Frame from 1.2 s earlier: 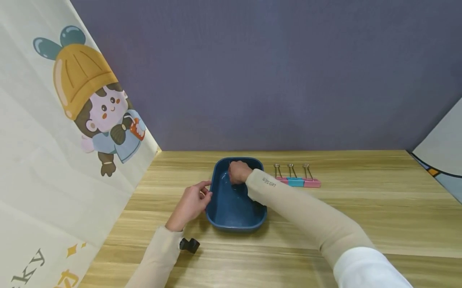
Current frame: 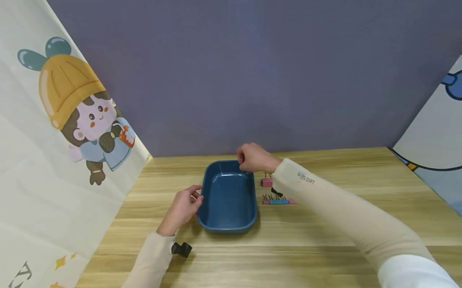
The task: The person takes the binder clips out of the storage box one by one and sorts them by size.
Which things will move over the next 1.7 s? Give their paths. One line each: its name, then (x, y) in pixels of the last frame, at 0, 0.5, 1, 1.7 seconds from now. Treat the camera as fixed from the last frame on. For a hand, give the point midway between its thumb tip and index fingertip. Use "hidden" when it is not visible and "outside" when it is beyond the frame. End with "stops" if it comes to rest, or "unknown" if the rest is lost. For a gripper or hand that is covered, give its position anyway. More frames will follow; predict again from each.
small binder clip: (243, 173) (268, 169) (290, 183) (301, 197)
right hand: (244, 167) (270, 166) (295, 181) (309, 193)

